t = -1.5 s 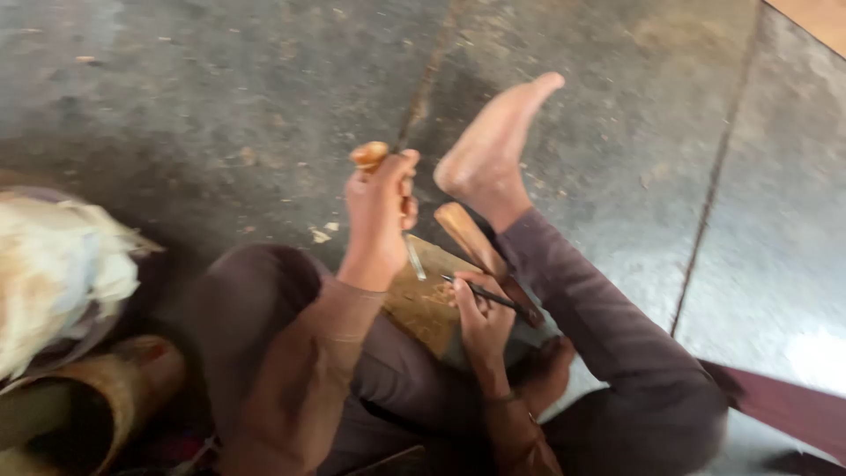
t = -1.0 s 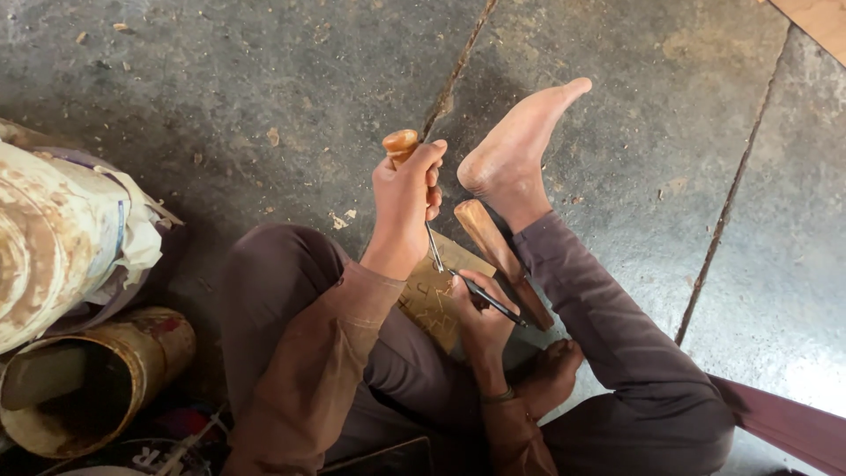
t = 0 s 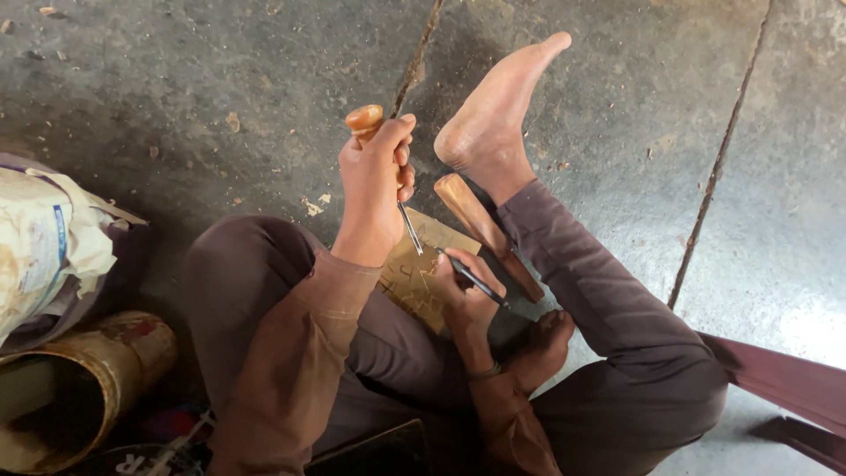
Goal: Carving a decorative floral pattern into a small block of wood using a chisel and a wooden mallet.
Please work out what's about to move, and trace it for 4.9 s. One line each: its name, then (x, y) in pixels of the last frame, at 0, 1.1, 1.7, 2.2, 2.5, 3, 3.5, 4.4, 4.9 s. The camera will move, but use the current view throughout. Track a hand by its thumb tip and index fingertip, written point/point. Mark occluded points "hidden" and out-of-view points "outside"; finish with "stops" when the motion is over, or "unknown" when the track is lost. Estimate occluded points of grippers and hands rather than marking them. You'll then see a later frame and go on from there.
black pen: (475, 279) (483, 265) (486, 258) (486, 258) (486, 260) (483, 258) (484, 257) (477, 262) (485, 262)

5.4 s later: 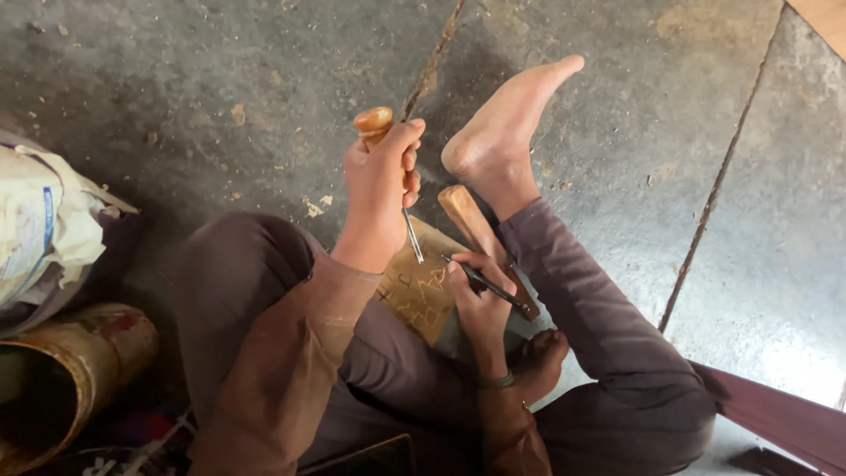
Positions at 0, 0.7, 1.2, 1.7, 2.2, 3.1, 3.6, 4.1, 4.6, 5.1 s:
right hand: (454, 264)/(457, 259) (451, 265)/(455, 259) (445, 265)/(448, 257) (443, 266)/(447, 258) (438, 266)/(442, 255) (442, 266)/(446, 257) (441, 263)/(445, 253) stops

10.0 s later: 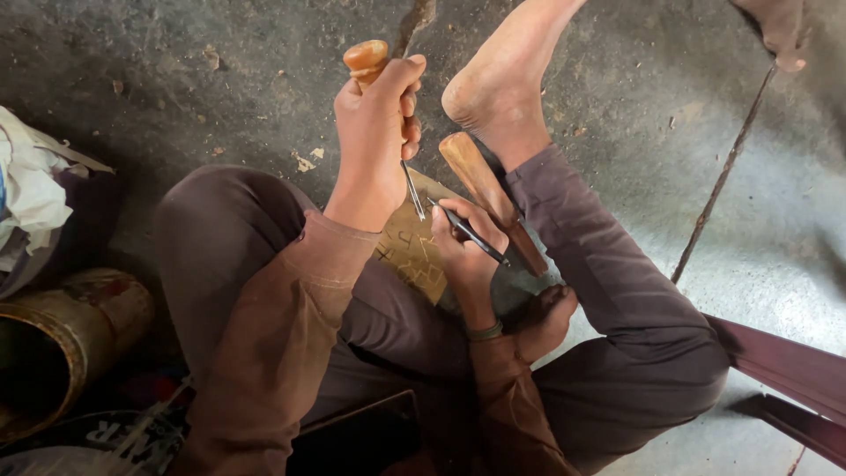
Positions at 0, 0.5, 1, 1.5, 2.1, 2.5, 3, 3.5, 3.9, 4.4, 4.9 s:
black pen: (469, 233) (472, 230) (473, 228) (477, 223) (480, 216) (480, 218) (482, 220) (484, 218) (466, 256) (474, 245) (469, 245)
right hand: (438, 208)/(447, 202) (442, 206)/(447, 201) (444, 204)/(450, 198) (446, 202)/(452, 198) (445, 196)/(452, 192) (445, 201)/(449, 199) (445, 202)/(447, 202) (449, 202)/(452, 195) (432, 235)/(439, 227) (442, 224)/(446, 217) (437, 224)/(444, 214)

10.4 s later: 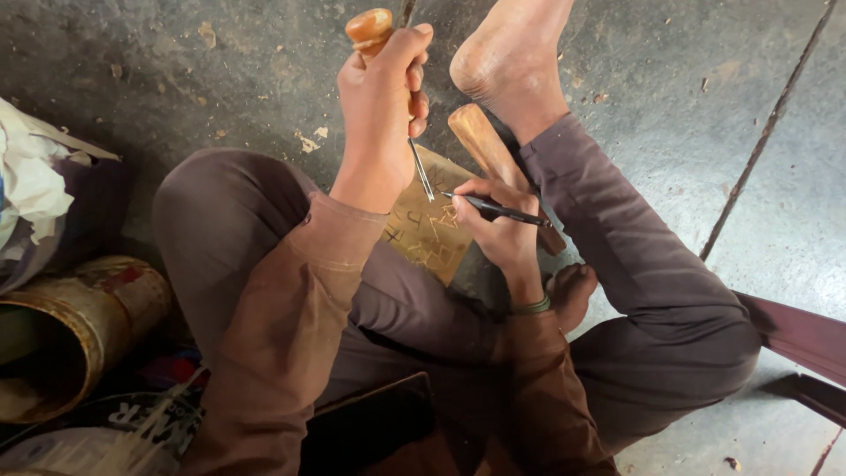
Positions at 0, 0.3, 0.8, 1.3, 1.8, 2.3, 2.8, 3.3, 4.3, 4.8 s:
black pen: (498, 209) (499, 208) (500, 208) (498, 204) (489, 221) (475, 234) (477, 233) (479, 232) stops
right hand: (459, 197)/(461, 190) (460, 196)/(461, 190) (460, 196)/(462, 187) (460, 192)/(463, 185) (452, 208)/(456, 198) (447, 211)/(455, 199) stops

